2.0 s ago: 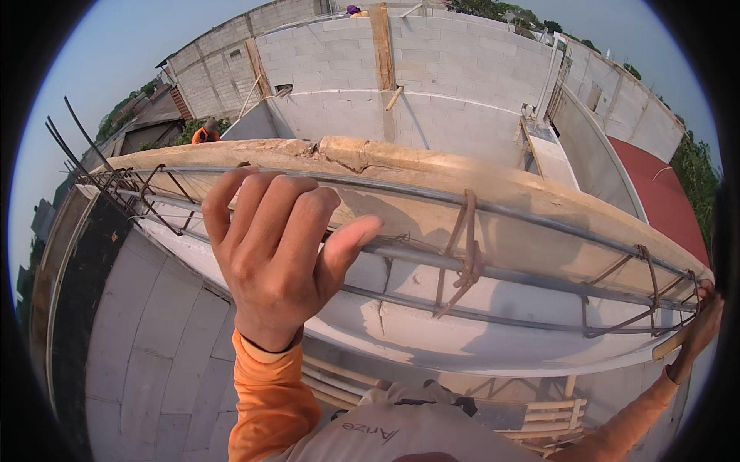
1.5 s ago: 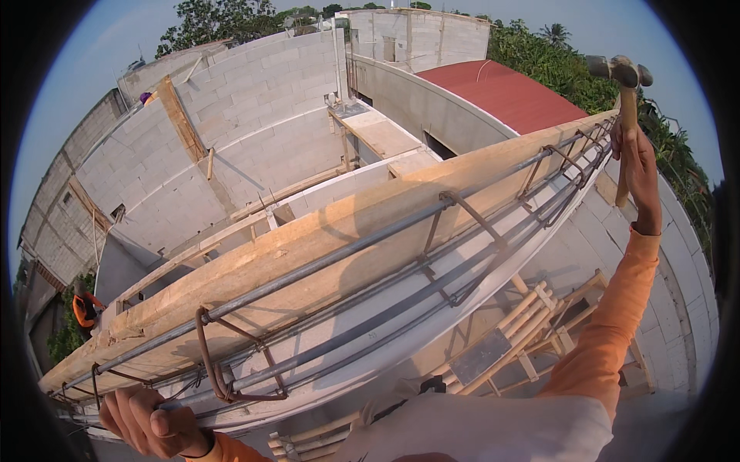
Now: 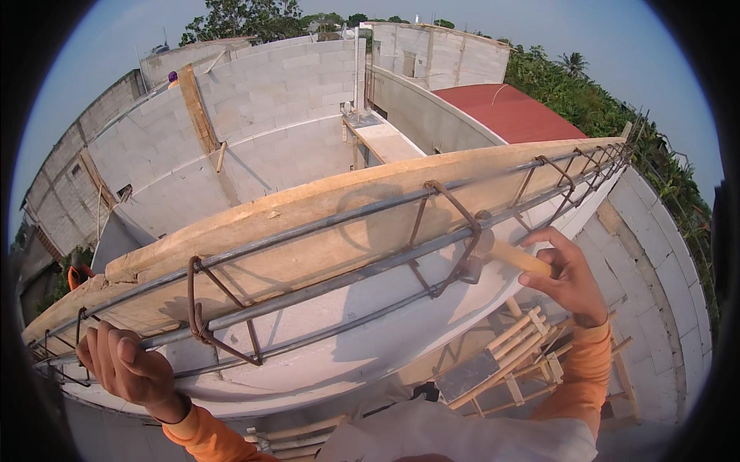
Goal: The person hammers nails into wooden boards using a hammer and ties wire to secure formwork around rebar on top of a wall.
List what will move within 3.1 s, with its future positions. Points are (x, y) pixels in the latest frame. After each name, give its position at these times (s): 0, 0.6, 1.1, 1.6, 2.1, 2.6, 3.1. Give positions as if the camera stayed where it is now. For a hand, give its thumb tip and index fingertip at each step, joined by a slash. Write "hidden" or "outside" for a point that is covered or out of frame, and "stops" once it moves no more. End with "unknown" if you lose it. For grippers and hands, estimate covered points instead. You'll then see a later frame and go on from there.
hammer with wooden handle: (515, 258) (492, 246) (456, 247) (419, 257) (415, 252) (433, 243) (433, 243)
left hand: (115, 342)/(130, 346) (111, 336)/(128, 346) (109, 333)/(126, 339) (109, 332)/(123, 339) (108, 336)/(122, 339) (109, 325)/(103, 316) (113, 319)/(111, 308)
right hand: (522, 277)/(527, 248) (507, 267)/(510, 236) (477, 263)/(475, 229) (444, 266)/(445, 235) (440, 267)/(444, 233) (609, 150)/(606, 140) (598, 136)/(595, 130)

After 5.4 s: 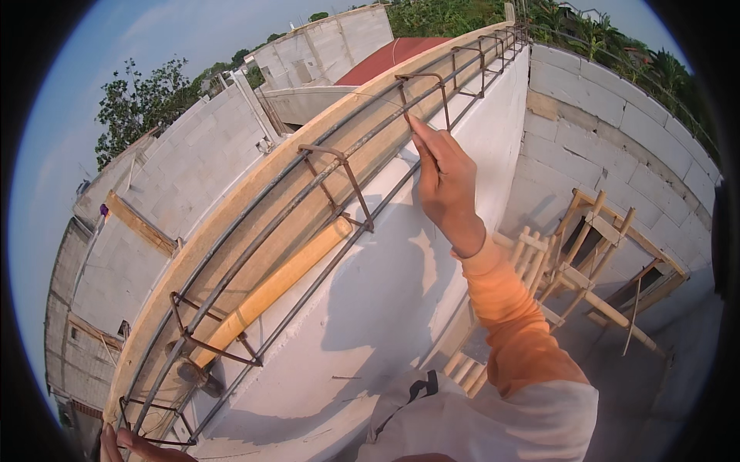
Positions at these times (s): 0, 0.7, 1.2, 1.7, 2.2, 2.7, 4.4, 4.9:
short thin tie wire: (387, 103) (400, 72) (414, 94) (396, 63) (389, 63) (429, 71) hidden hidden
left hand: (127, 440)/(116, 435) (411, 125)/(408, 122) (397, 120)/(395, 118) (403, 110)/(401, 107) (410, 103)/(406, 101) (415, 112)/(410, 98) (328, 408)/(321, 390) (120, 433)/(122, 447)
right hand: (419, 145)/(411, 115) (436, 160)/(422, 136) (424, 114)/(426, 112) (412, 88)/(406, 88) (415, 74)/(405, 75) (441, 80)/(443, 78) (421, 117)/(418, 102) (449, 92)/(442, 83)

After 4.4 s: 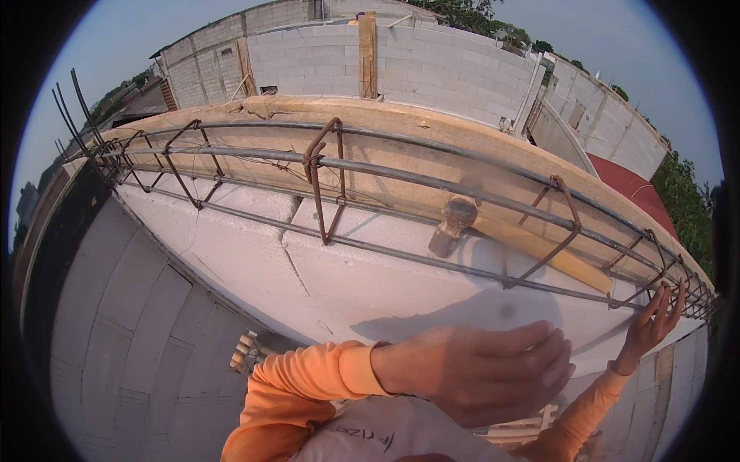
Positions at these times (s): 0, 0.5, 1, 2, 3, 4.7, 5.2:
long tie wire with looped knot: (283, 167) (283, 167) hidden hidden hidden (169, 123) (110, 200)
left hand: (536, 377)/(556, 363) (255, 130)/(227, 139) (238, 179)/(211, 157) (218, 219)/(196, 199) (233, 187)/(208, 172) (143, 164)/(140, 163) (111, 214)/(120, 216)
right hand: (664, 291)/(671, 283) (679, 298)/(680, 287) (639, 198)/(641, 193) (391, 105)/(393, 95) (296, 77)/(327, 70) unknown

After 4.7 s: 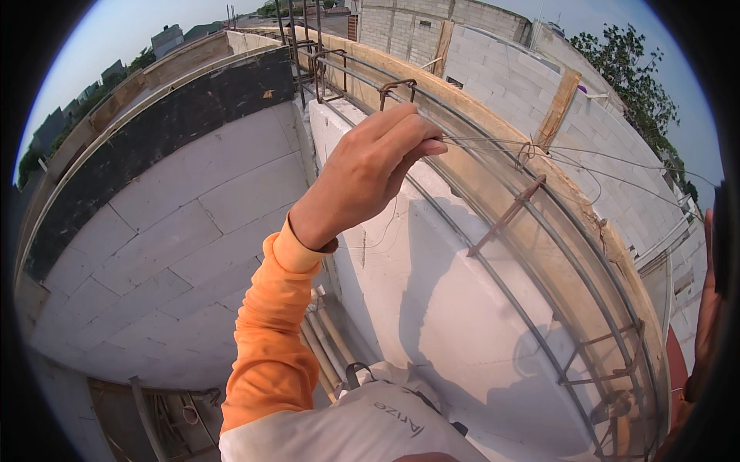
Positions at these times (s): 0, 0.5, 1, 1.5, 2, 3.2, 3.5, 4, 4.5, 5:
long tie wire with looped knot: (509, 143) (309, 123) outside outside outside (517, 80) (515, 94) (523, 165) (524, 130) (551, 148)
left hand: (432, 149)/(426, 141) (302, 142)/(310, 149) outside outside/(498, 7) outside (424, 76)/(415, 113) (504, 99)/(479, 122) (546, 126)/(514, 136) (465, 33)/(473, 69) (470, 12)/(503, 41)

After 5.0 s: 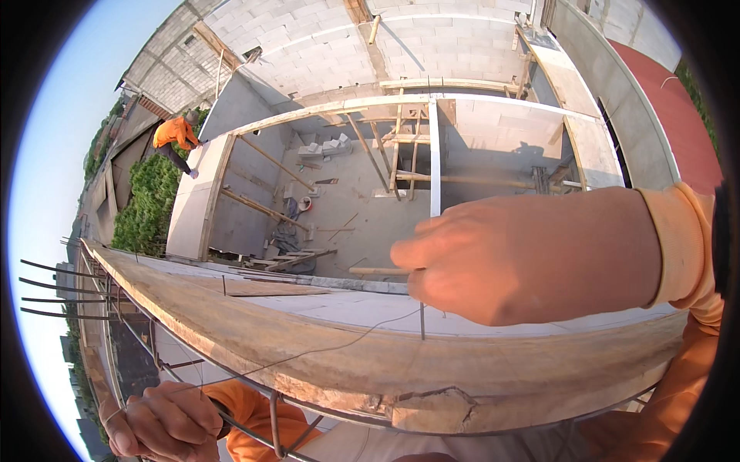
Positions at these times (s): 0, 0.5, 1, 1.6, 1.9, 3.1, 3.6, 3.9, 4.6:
long tie wire with looped knot: (237, 375) (244, 376) (245, 371) (254, 374) (266, 379) (268, 383) (173, 357) (83, 232) (174, 326)
left hand: (111, 437)/(121, 425) (104, 444)/(106, 430) (79, 423)/(82, 415) (89, 434)/(86, 417) (95, 440)/(91, 426) (104, 453)/(93, 434) (91, 430)/(81, 378) (64, 394)/(76, 331) (115, 389)/(149, 373)
right hand: (472, 297)/(462, 294) (401, 275)/(400, 272) (437, 284)/(439, 283) (423, 271)/(424, 281) (444, 290)/(451, 288) (440, 277)/(445, 274) (482, 319)/(480, 324) (490, 286)/(479, 282) unknown

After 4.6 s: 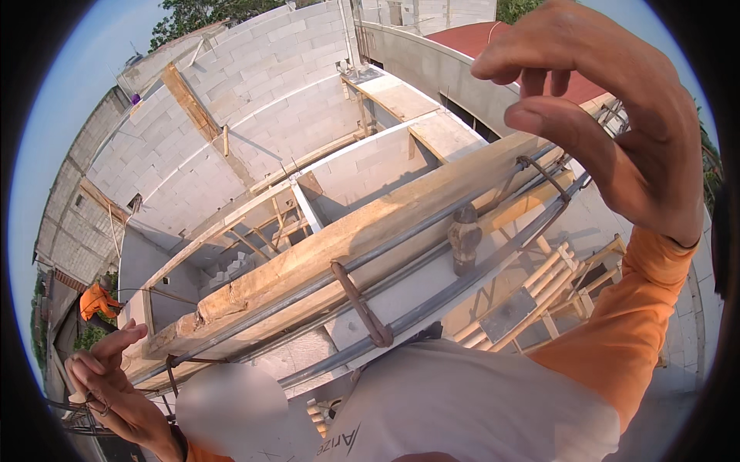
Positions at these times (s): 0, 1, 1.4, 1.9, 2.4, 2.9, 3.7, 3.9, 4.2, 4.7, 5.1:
hammer with wooden handle: (518, 208) (539, 218) (568, 203) (629, 232) outside (279, 156) (307, 219) (334, 229) (299, 196) (329, 228) (309, 211)
long tie wire with looped knot: (116, 318) (114, 363) (114, 365) (118, 378) (126, 364) (123, 354) (109, 321) (114, 309) (113, 315) (133, 323) (147, 335)
left hand: (80, 364)/(103, 358) (108, 332)/(134, 316) (108, 332)/(133, 319) (110, 341)/(135, 332) (119, 327)/(134, 316) (110, 324)/(145, 333) (110, 338)/(141, 358) (115, 329)/(143, 354) (116, 330)/(144, 357) (133, 313)/(167, 331) (148, 309)/(168, 331)
right hand: (553, 111)/(519, 66) (570, 224)/(588, 196) (590, 212)/(603, 194) (626, 237)/(629, 231) (605, 68)/(594, 81) (275, 134)/(295, 125) (300, 165)/(291, 174) (310, 173)/(295, 180) (290, 169)/(290, 172) (299, 174)/(303, 174) (289, 173)/(296, 176)

